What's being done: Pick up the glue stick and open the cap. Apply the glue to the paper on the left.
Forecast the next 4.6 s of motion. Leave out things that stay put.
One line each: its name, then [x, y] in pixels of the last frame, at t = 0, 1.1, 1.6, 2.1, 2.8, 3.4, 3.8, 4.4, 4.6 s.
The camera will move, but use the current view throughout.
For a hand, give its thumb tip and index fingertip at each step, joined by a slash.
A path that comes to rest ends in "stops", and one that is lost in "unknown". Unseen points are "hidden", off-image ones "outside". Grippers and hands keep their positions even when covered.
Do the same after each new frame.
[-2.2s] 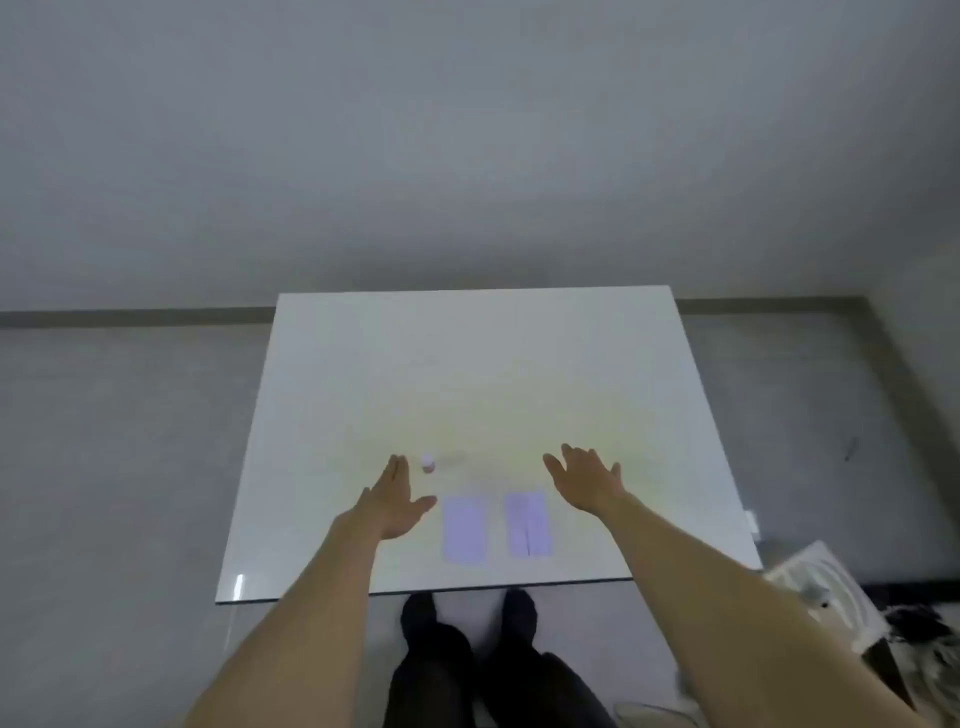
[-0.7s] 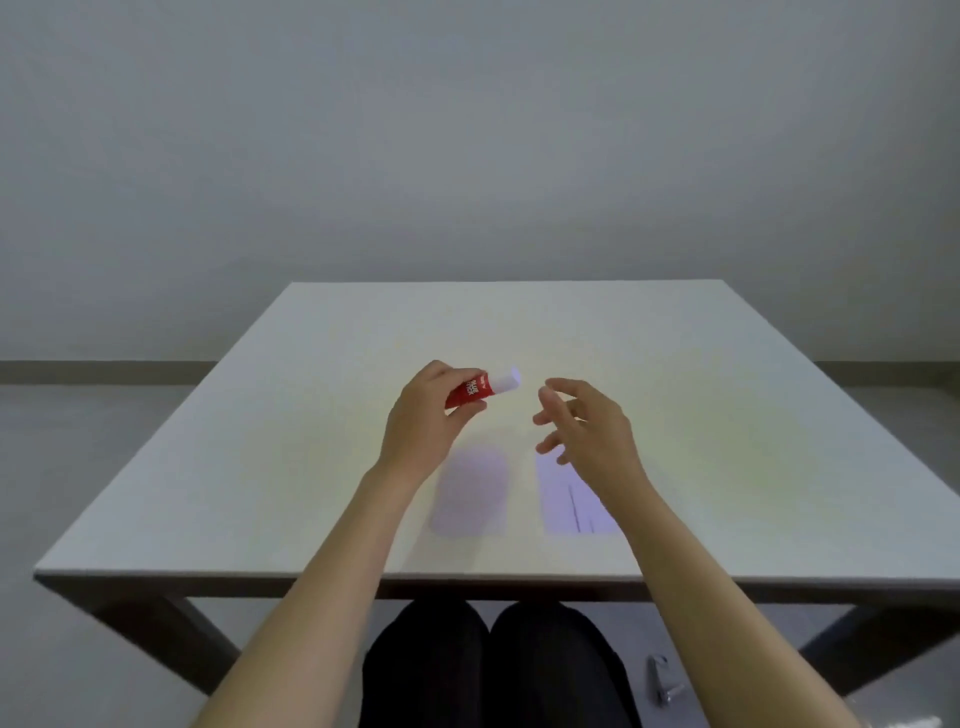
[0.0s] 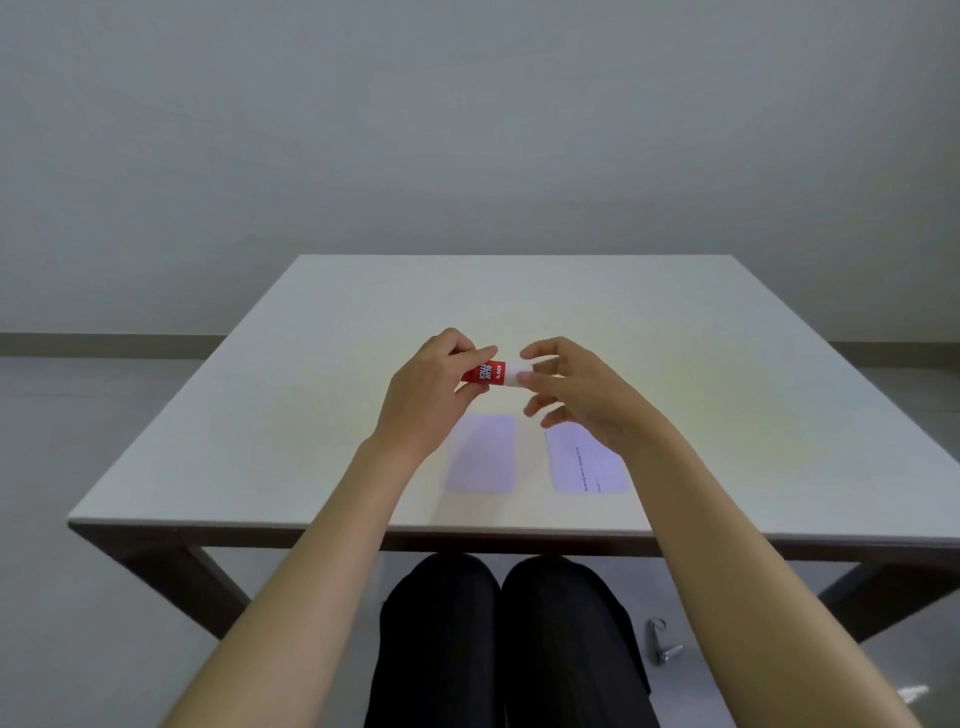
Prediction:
red glue stick: [487, 372] [448, 369] [472, 359] [485, 361] [478, 358] [479, 373] [507, 368] [495, 404] [485, 419]
white glue stick cap: [519, 374] [619, 383] stops
left hand: [482, 380]/[493, 341] [455, 365]/[450, 349] [477, 350]/[469, 348] [490, 354]/[486, 343] [489, 351]/[482, 346] [488, 364]/[484, 361] [497, 366]/[499, 356] [465, 480]/[465, 407] [466, 482]/[467, 409]
right hand: [520, 364]/[522, 364] [618, 399]/[613, 361] [503, 366]/[490, 386] [526, 357]/[503, 391] [516, 357]/[501, 375] [515, 362]/[491, 397] [516, 356]/[497, 362] [484, 409]/[485, 403] [475, 424]/[471, 422]

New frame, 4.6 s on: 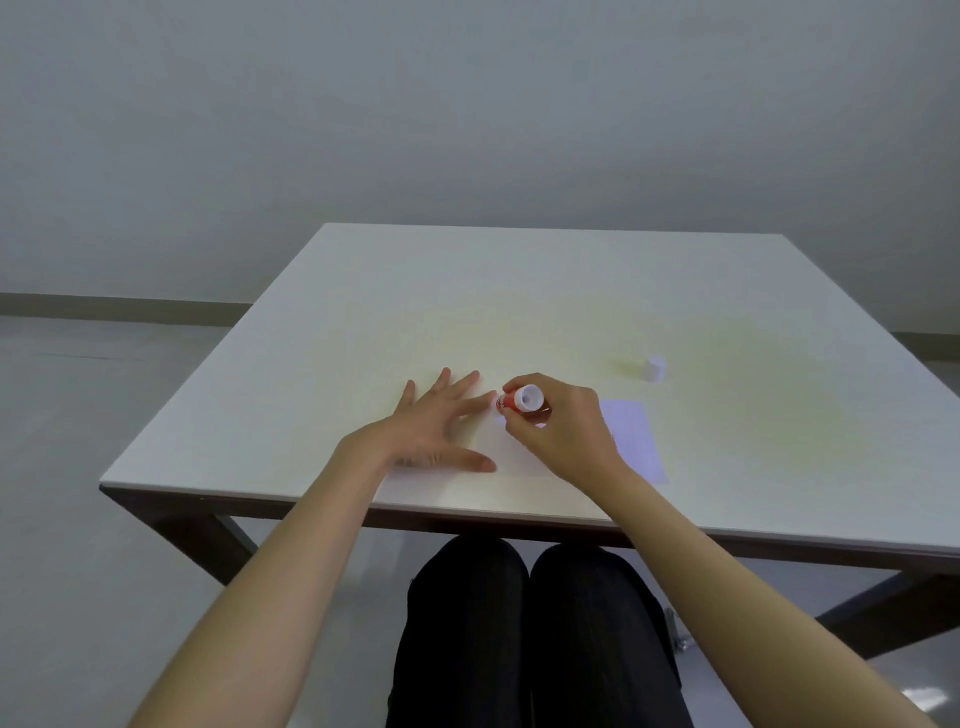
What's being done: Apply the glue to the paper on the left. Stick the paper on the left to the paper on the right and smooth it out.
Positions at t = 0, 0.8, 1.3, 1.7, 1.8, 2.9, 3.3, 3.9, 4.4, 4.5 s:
red glue stick: [519, 401] [564, 389] [573, 412] [585, 401] [551, 414] [576, 424] [578, 393] [454, 316] [447, 329] [448, 329]
blank white paper slip: [513, 440] [513, 440] [513, 440] [513, 440] [513, 440] [513, 440] [513, 440] [513, 440] [500, 436] [493, 444]
left hand: [495, 465]/[497, 390] [494, 465]/[494, 388] [495, 466]/[494, 386] [495, 467]/[495, 386] [497, 466]/[495, 385] [497, 466]/[492, 385] [516, 414]/[502, 349] [460, 302]/[460, 338] [449, 319]/[451, 340] [449, 319]/[451, 341]
right hand: [508, 406]/[504, 404] [550, 396]/[547, 396] [564, 417]/[559, 421] [576, 405]/[572, 412] [543, 420]/[538, 425] [568, 427]/[561, 432] [590, 395]/[587, 396] [485, 459]/[498, 417] [464, 529]/[494, 495] [476, 538]/[495, 525]

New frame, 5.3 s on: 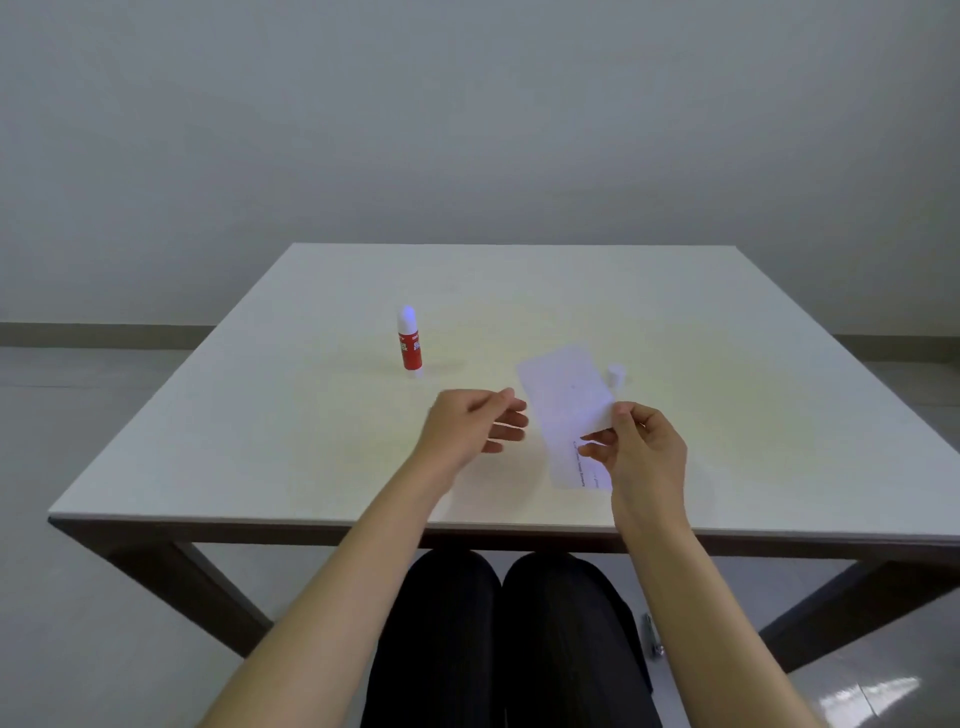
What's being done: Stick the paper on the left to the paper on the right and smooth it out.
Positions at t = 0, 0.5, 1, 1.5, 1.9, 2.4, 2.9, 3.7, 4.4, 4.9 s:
blank white paper slip: [569, 395] [591, 406] [586, 437] [585, 440] [585, 443] [590, 449] [545, 443] [518, 428] [517, 433] [517, 437]
left hand: [508, 393]/[523, 412] [546, 402]/[550, 410] [541, 436]/[548, 447] [541, 438]/[548, 449] [538, 444]/[543, 453] [584, 479]/[572, 415] [539, 472]/[531, 411] [496, 462]/[496, 398] [510, 472]/[495, 398] [509, 470]/[493, 397]
right hand: [622, 406]/[608, 411] [634, 419]/[626, 424] [624, 449]/[628, 461] [623, 452]/[626, 463] [630, 461]/[630, 468] [620, 457]/[624, 441] [576, 427]/[572, 413] [472, 452]/[497, 401] [484, 497]/[493, 427] [532, 484]/[533, 422]

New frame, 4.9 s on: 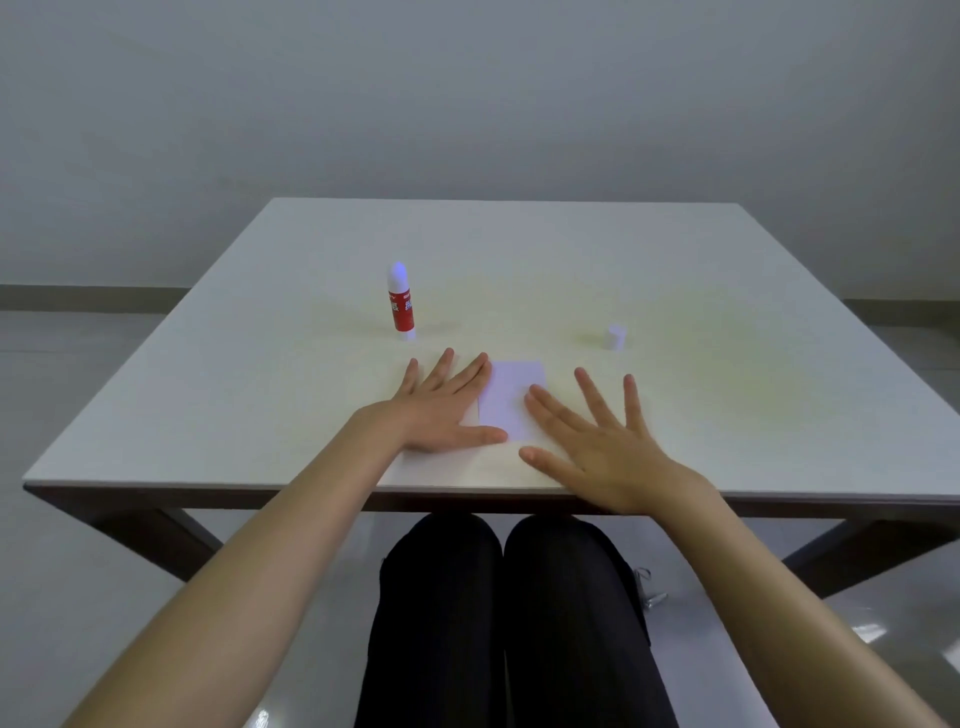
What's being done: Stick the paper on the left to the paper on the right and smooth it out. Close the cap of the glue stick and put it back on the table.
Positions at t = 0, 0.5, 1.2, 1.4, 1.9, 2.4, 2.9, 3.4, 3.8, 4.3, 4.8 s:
red glue stick: [401, 302] [401, 302] [401, 302] [401, 302] [400, 301] [498, 301] [489, 309] [496, 309] [504, 299] [496, 305] [447, 339]
left hand: [504, 433]/[488, 359] [504, 434]/[488, 359] [503, 430]/[483, 353] [502, 413]/[473, 333] [417, 302]/[412, 310] [504, 292]/[513, 280] [507, 303]/[505, 298] [507, 298]/[506, 292] [512, 287]/[512, 283] [510, 292]/[504, 284] [461, 346]/[457, 321]
right hand: [528, 447]/[529, 384] [499, 415]/[520, 358] [506, 402]/[520, 349] [508, 412]/[527, 353] [539, 380]/[534, 369] [540, 310]/[482, 349] [514, 321]/[498, 352] [489, 339]/[511, 332] [504, 342]/[526, 337] [492, 344]/[518, 337] [605, 337]/[606, 321]

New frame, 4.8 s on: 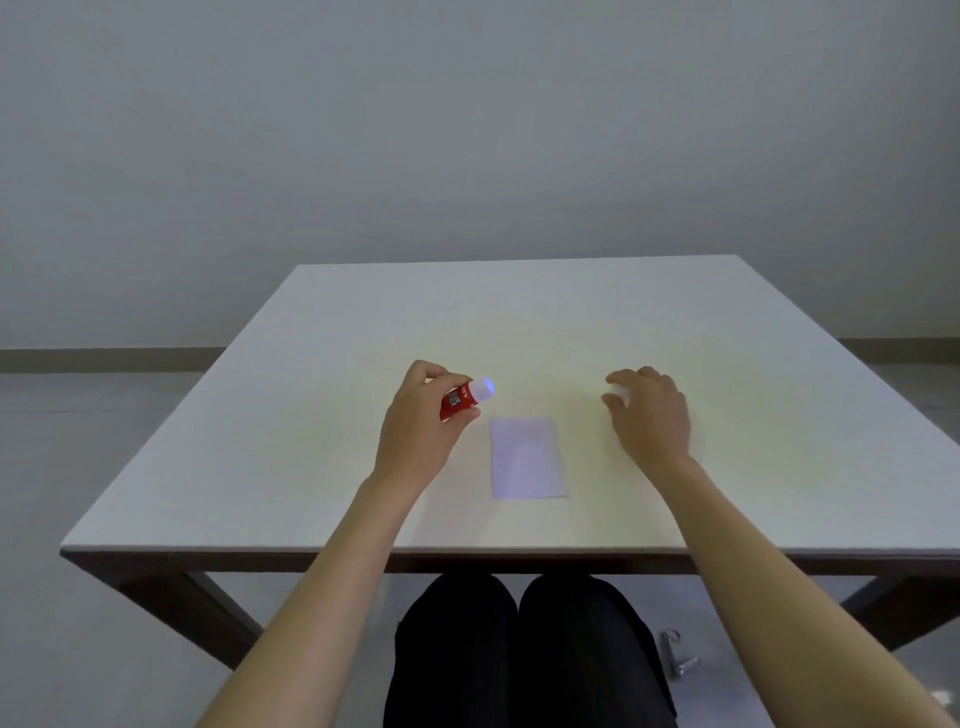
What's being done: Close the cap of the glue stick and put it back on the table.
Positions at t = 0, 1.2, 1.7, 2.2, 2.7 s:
red glue stick: [461, 398] [468, 413] [448, 382] [437, 374] [437, 376]
white glue stick cap: [619, 393] [492, 407] [454, 360] [432, 351] [433, 350]
left hand: [474, 405]/[470, 381] [485, 419]/[476, 400] [473, 394]/[433, 386] [461, 370]/[427, 372] [490, 385]/[392, 338]
right hand: [613, 390]/[613, 375] [494, 392]/[513, 414] [516, 359]/[514, 421] [525, 407]/[522, 433] [517, 422]/[514, 429]

